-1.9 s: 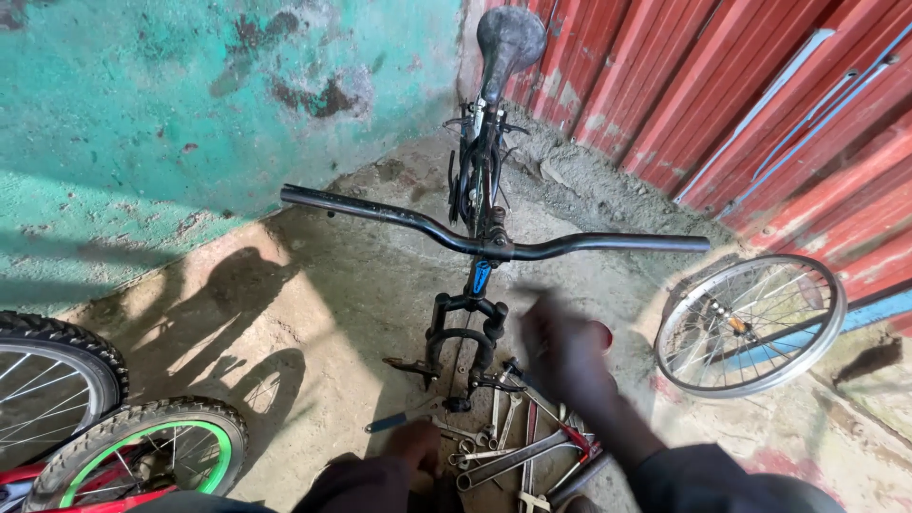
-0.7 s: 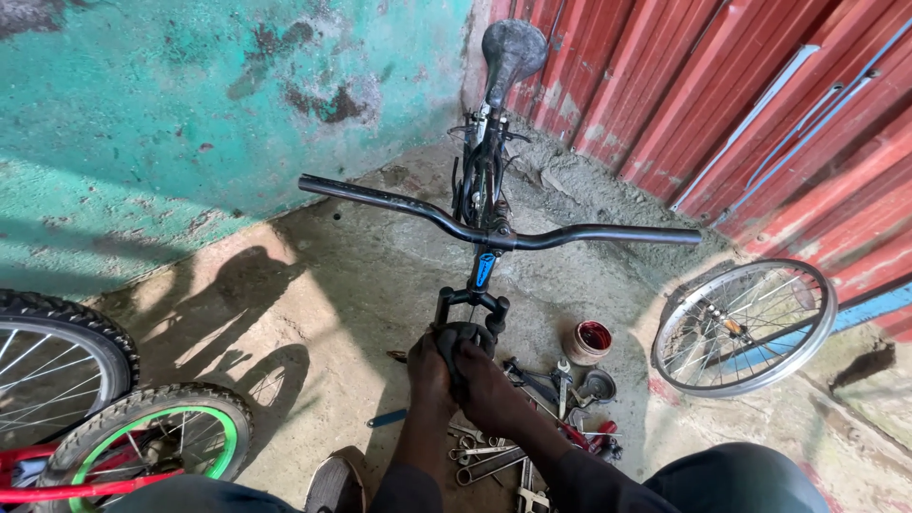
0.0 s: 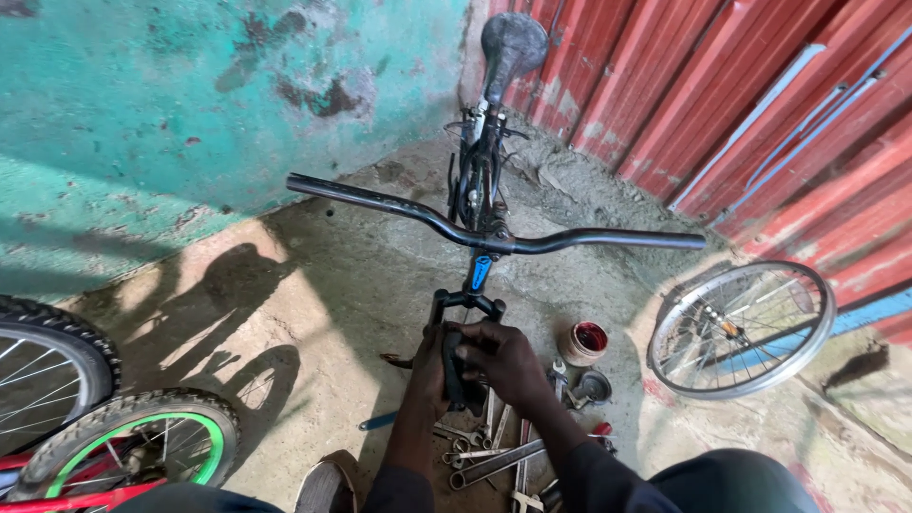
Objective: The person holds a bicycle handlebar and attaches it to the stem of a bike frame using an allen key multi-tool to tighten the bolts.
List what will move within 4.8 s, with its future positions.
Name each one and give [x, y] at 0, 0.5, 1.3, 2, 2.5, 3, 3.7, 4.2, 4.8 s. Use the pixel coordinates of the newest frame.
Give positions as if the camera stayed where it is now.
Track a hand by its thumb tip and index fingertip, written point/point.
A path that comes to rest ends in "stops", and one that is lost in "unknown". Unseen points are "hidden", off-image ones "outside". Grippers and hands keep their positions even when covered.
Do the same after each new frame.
black cleaning rag: [456, 370] [439, 389] [395, 411] [387, 432] [389, 428] [390, 432] [403, 425] stops
folding allen key multi-tool: hidden hidden hidden hidden hidden hidden hidden outside [470, 480]
left hand: [436, 326]/[454, 325] [419, 355]/[430, 371] [430, 348]/[434, 349] [395, 361]/[409, 362] [421, 406]/[435, 408] [416, 404]/[431, 407] [361, 401]/[375, 407] [450, 431]/[450, 455] [476, 487]/[464, 476]
right hand: [452, 349]/[454, 331] [438, 367]/[447, 380] [431, 137]/[457, 189] [603, 176]/[604, 180] [592, 221]/[593, 224] [594, 224]/[592, 226] [524, 350]/[520, 350] [518, 417]/[521, 420] [474, 465]/[475, 462]

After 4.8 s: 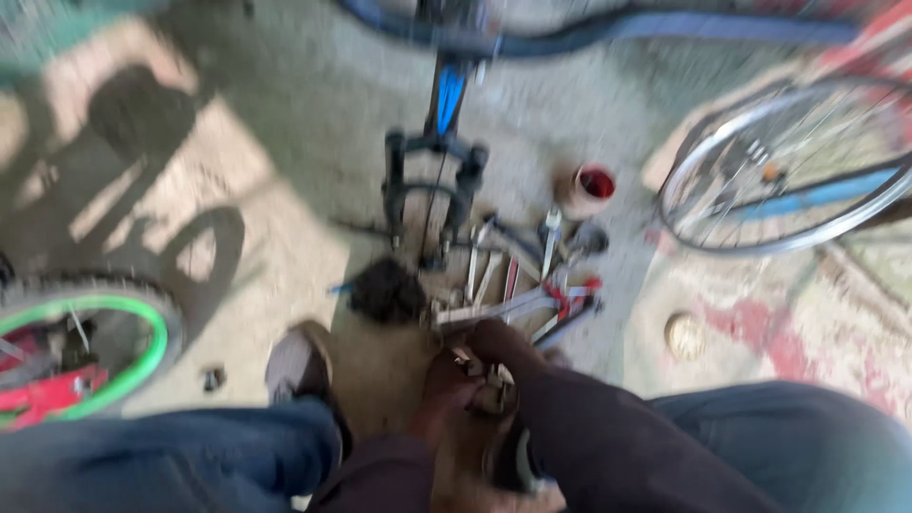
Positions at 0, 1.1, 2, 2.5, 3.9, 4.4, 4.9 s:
left hand: [483, 374]/[470, 361] outside outside outside outside outside outside
right hand: [480, 348]/[480, 342] outside outside outside outside outside outside

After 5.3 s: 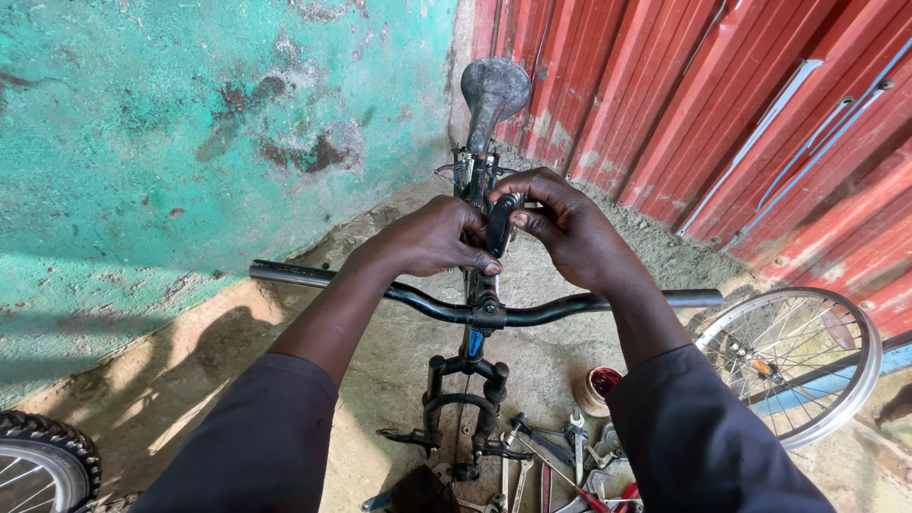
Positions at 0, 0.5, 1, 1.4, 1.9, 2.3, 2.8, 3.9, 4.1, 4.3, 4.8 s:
folding allen key multi-tool: [502, 222] [505, 215] [496, 206] [495, 211] [495, 203] [503, 211] [501, 214] [508, 235] [504, 237] [507, 244] [490, 239]
black bicycle frame with handlebar: [486, 315] [486, 315] [486, 315] [486, 315] [486, 315] [486, 315] [486, 315] [486, 315] [487, 323] [491, 327] [492, 333]
left hand: [492, 266]/[493, 255] [519, 271]/[517, 219] [512, 270]/[519, 211] [514, 250]/[517, 208] [535, 242]/[513, 208] [527, 245]/[513, 202] [539, 253]/[508, 209] [502, 336]/[455, 311] [495, 362]/[458, 328] [497, 359]/[461, 313] [507, 340]/[464, 324]
right hand: [511, 212]/[496, 190] [483, 229]/[481, 184] [473, 216]/[504, 187] [505, 206]/[514, 186] [520, 205]/[519, 171] [503, 218]/[490, 181] [497, 218]/[494, 184] [478, 208]/[470, 214] [482, 204]/[466, 212] [499, 195]/[467, 203] [493, 188]/[483, 231]

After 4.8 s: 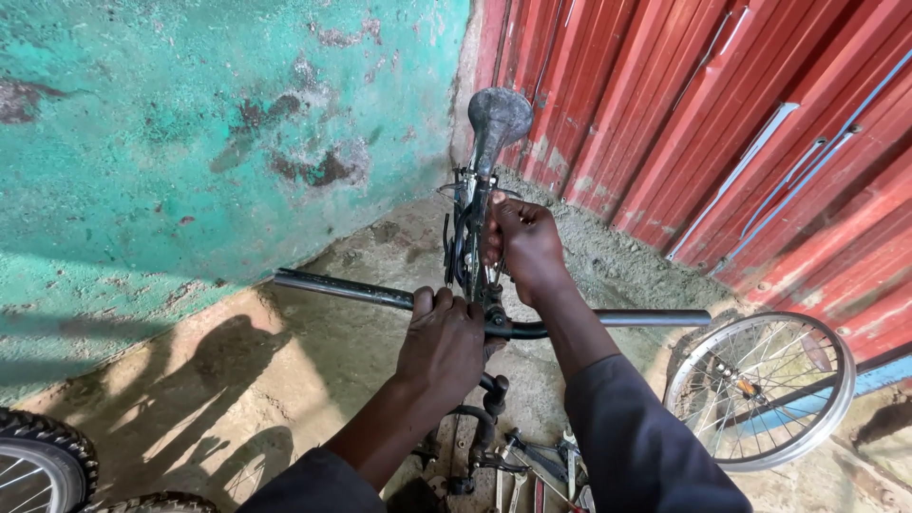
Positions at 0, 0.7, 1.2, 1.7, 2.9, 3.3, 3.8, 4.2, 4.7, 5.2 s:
folding allen key multi-tool: [496, 239] [504, 252] [493, 241] [493, 241] [499, 239] [455, 256] [465, 259] [465, 248] [468, 253] [475, 265]
right hand: [500, 192]/[490, 232] [487, 198]/[491, 235] [522, 183]/[485, 224] [509, 182]/[481, 224] [488, 217]/[487, 191] [425, 261]/[440, 250] [434, 248]/[433, 247] [445, 225]/[450, 223] [455, 253]/[446, 263] [498, 285]/[436, 260]

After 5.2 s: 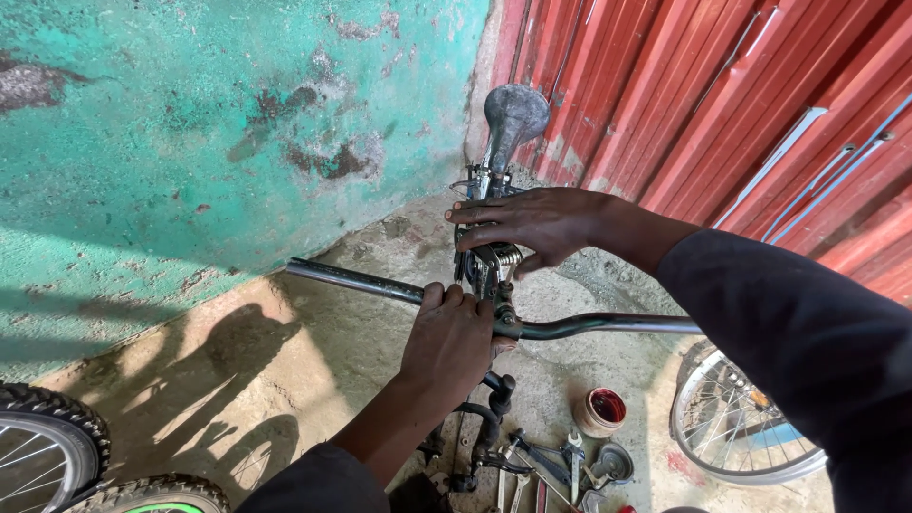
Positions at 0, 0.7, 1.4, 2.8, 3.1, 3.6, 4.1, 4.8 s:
folding allen key multi-tool: [494, 256] [491, 259] [512, 247] [518, 254] [512, 249] [512, 252] [505, 248] [505, 242]
left hand: [517, 342]/[483, 311] [514, 342]/[479, 313] [479, 330]/[439, 300] [467, 329]/[412, 308] [461, 325]/[406, 305] [461, 320]/[405, 304] [457, 321]/[404, 301] [454, 315]/[398, 298]
right hand: [517, 278]/[456, 250] [495, 264]/[466, 246] [524, 300]/[483, 239] [491, 262]/[505, 262] [491, 245]/[512, 252] [501, 265]/[509, 260] [493, 252]/[515, 262] [491, 248]/[505, 265]

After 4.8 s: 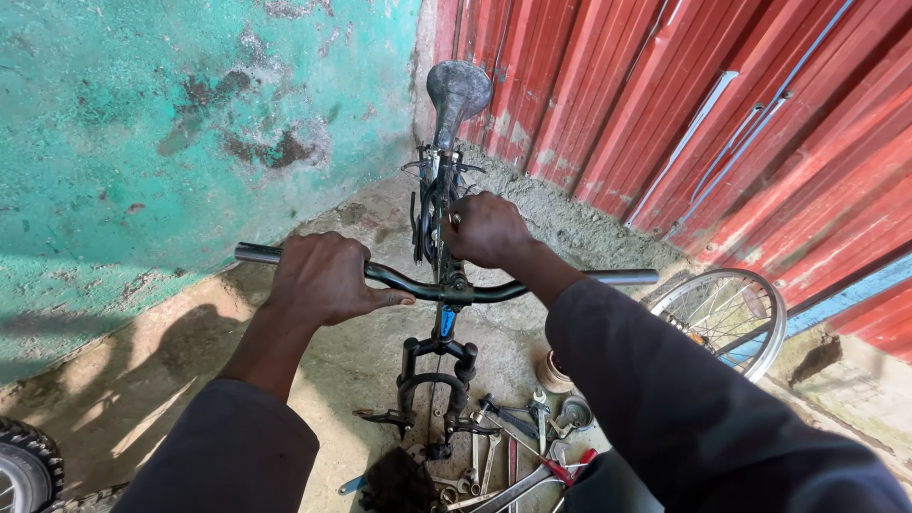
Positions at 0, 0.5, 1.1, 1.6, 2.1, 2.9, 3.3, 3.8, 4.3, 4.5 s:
folding allen key multi-tool: [456, 222] [458, 225] [597, 188] [610, 232] [607, 228] [688, 227] [677, 237] [663, 247] stops
left hand: [411, 297]/[354, 287] [410, 300]/[354, 288] [413, 299]/[366, 281] [308, 222]/[293, 259] [257, 227]/[269, 237] [260, 221]/[278, 221] [246, 214]/[274, 231] [236, 213]/[272, 229] [243, 213]/[281, 233] [246, 211]/[283, 232]
right hand: [442, 229]/[458, 244] [440, 234]/[459, 241] [572, 175]/[581, 177] [600, 234]/[610, 226] [596, 229]/[603, 219] [666, 214]/[660, 219] [668, 223]/[658, 228] [656, 231]/[650, 238] stops

